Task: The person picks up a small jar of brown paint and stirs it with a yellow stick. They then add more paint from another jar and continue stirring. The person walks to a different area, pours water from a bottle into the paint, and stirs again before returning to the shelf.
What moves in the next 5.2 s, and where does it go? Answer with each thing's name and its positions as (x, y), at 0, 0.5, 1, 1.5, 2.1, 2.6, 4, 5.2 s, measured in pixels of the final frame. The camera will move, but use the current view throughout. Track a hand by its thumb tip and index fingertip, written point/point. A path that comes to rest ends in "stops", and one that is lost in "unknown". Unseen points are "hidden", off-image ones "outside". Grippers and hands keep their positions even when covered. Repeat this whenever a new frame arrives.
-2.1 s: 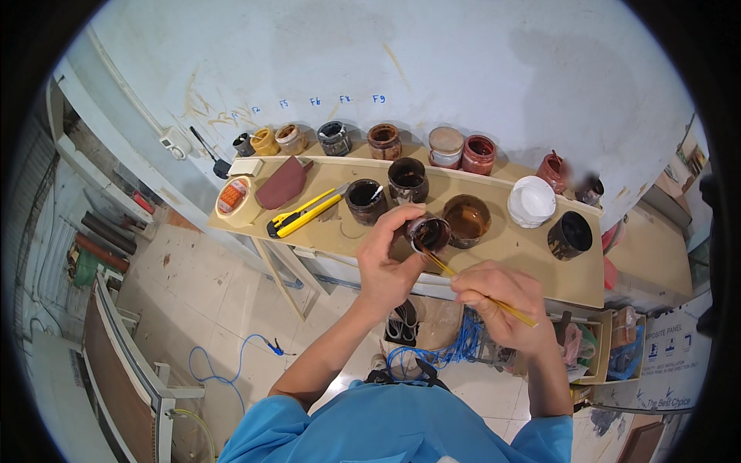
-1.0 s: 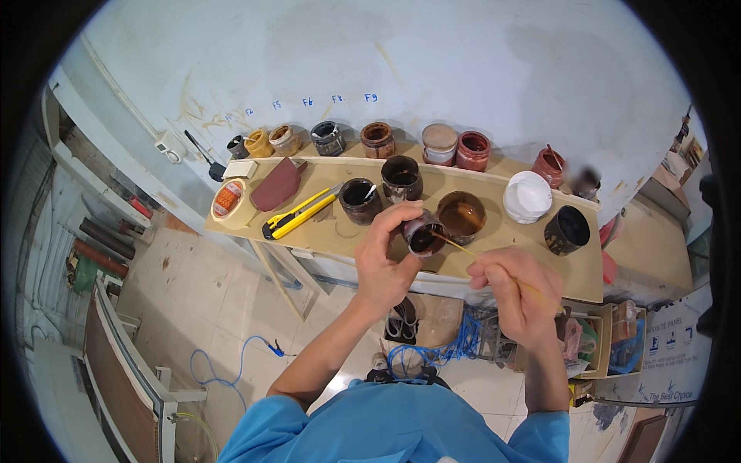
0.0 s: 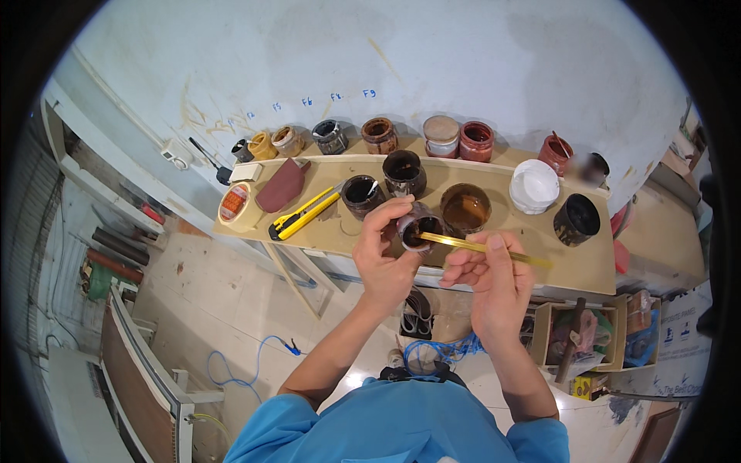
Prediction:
yellow stirring stick: (482, 248) (479, 255) (499, 254) (485, 252) (499, 266) (476, 296) (472, 261) (465, 263)
right hand: (497, 238)/(470, 238) (504, 249)/(475, 244) (505, 240)/(481, 245) (505, 244)/(483, 244) (517, 267)/(495, 256) (459, 307)/(462, 294) (487, 267)/(461, 256) (463, 271)/(449, 263)

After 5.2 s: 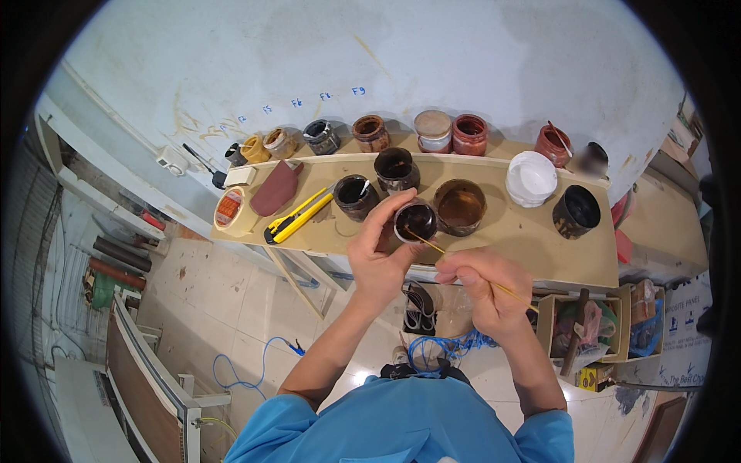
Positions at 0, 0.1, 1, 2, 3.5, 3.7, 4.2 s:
small dark paint jar: (416, 221) (413, 222) (417, 217) (424, 213) (401, 126) (400, 126) (403, 132)
yellow stirring stick: (461, 262) (460, 273) (436, 282) (460, 258) (514, 205) (512, 207) (516, 216)
left hand: (430, 242)/(407, 194) (427, 241)/(406, 192) (439, 236)/(403, 200) (443, 232)/(408, 200) (401, 143)/(392, 116) (403, 145)/(393, 118) (399, 153)/(391, 127)
right hand: (459, 270)/(445, 262) (445, 281)/(439, 269) (416, 292)/(427, 270) (438, 284)/(448, 261) (464, 237)/(490, 191) (457, 239)/(483, 190) (455, 240)/(474, 193)

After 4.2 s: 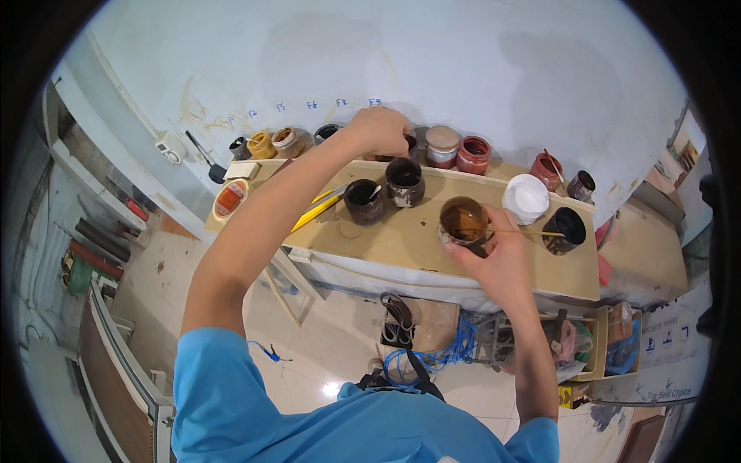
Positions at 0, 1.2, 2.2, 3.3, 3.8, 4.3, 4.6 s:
yellow stirring stick: (509, 231) outside outside hidden hidden hidden hidden
wide cup of brown paint: (463, 222) (489, 452) outside outside hidden hidden hidden
left hand: (403, 165)/(396, 140) (469, 458)/(509, 436) outside outside unknown
right hand: (452, 249)/(473, 209) outside outside unknown

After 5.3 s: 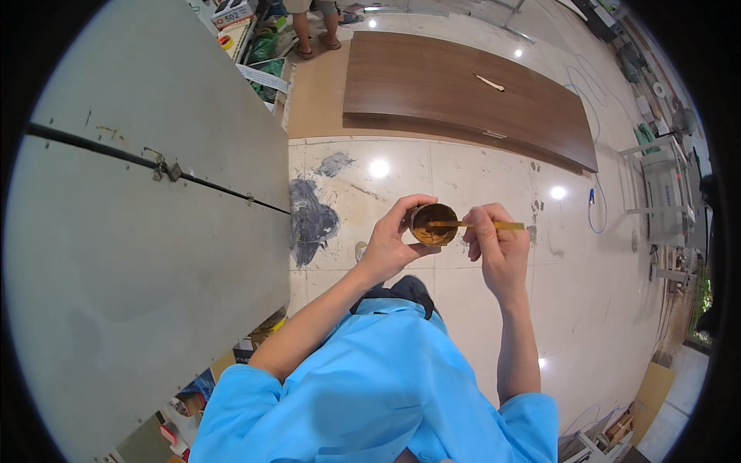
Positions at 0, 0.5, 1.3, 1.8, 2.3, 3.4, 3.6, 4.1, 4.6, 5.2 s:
yellow stirring stick: (475, 225) (363, 91) (293, 13) (262, 9) (251, 28) (258, 41) (260, 41) (253, 37) (224, 23) (201, 10)
wide cup of brown paint: (434, 225) (335, 118) (275, 30) (246, 23) (243, 36) (250, 55) (253, 55) (247, 47) (222, 29) (201, 21)
clear plastic bottle with white cap: hidden hidden hidden hidden hidden hidden hidden (261, 66) outside outside
left hand: (437, 255)/(433, 203) (351, 133)/(328, 105) (287, 30)/(271, 28) (256, 22)/(241, 21) (255, 29)/(235, 41) (260, 47)/(243, 59) (263, 47)/(246, 60) (258, 40)/(238, 52) (236, 21)/(214, 32) (211, 18)/(191, 25)
right hand: (473, 214)/(462, 224) (394, 139)/(394, 137) (307, 47)/(312, 46) (277, 60)/(279, 62) (260, 69)/(265, 74) (289, 96)/(281, 101) (289, 98)/(282, 104) (266, 65)/(264, 62) outside outside

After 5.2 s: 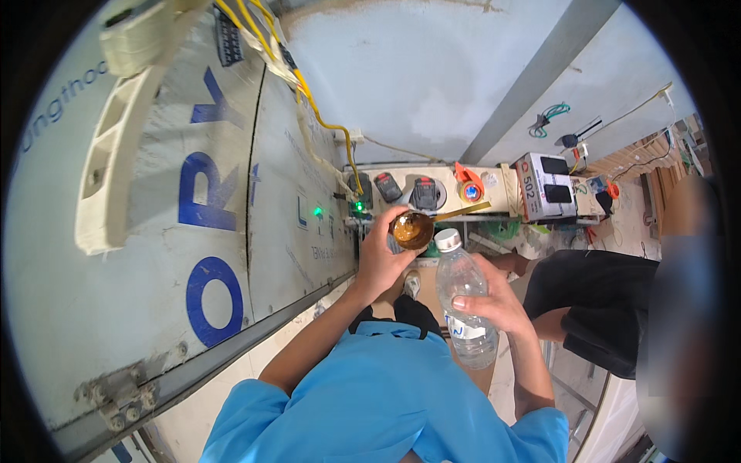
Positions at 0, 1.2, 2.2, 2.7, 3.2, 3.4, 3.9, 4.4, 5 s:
yellow stirring stick: (456, 213) (465, 290) (472, 296) stops
wide cup of brown paint: (412, 230) (428, 270) (433, 279) (436, 281) stops
clear plastic bottle with white cap: (467, 303) (462, 337) (471, 339) (470, 338) (469, 338) (470, 337) stops
left hand: (420, 249)/(405, 211) (420, 284)/(428, 254) (433, 292)/(435, 262) (434, 294)/(436, 266) stops
right hand: (453, 302)/(453, 262) (452, 297)/(441, 312) (459, 298)/(446, 315) (454, 304)/(446, 318) (452, 305)/(446, 323) (450, 308)/(449, 322) (446, 313)/(455, 321) stops

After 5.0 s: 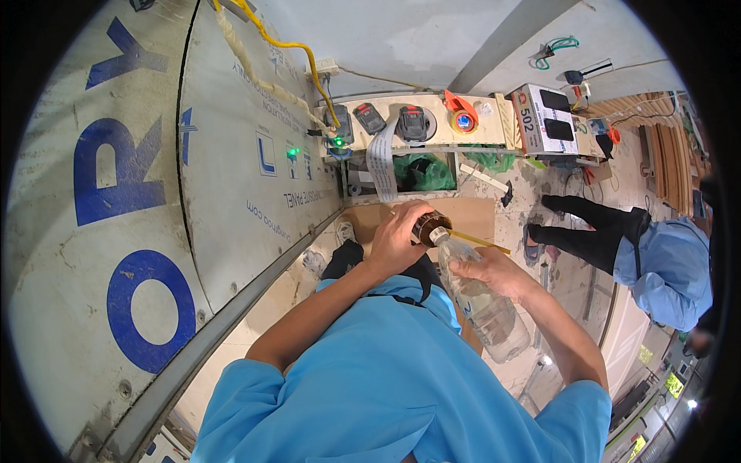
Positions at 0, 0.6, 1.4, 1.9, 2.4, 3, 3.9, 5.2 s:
yellow stirring stick: (478, 241) (478, 240) (478, 238) (459, 193) (432, 183) (442, 188) (467, 224) (471, 233)
wide cup of brown paint: (431, 227) (431, 227) (432, 225) (420, 195) (396, 197) (406, 204) (428, 216) (428, 228)
clear plastic bottle with white cap: (483, 296) (483, 296) (485, 293) (473, 247) (476, 149) (445, 109) (461, 119) (461, 119)
left hand: (432, 240)/(430, 210) (432, 240)/(429, 209) (432, 238)/(431, 207) (427, 214)/(411, 175) (414, 213)/(388, 179) (424, 219)/(397, 185) (430, 236)/(420, 191) (428, 249)/(422, 201)
right hand: (449, 265)/(456, 271) (450, 263)/(455, 268) (451, 263)/(454, 261) (453, 252)/(461, 219) (463, 149)/(484, 137) (438, 122)/(455, 107) (459, 225)/(454, 221) (461, 234)/(457, 228)

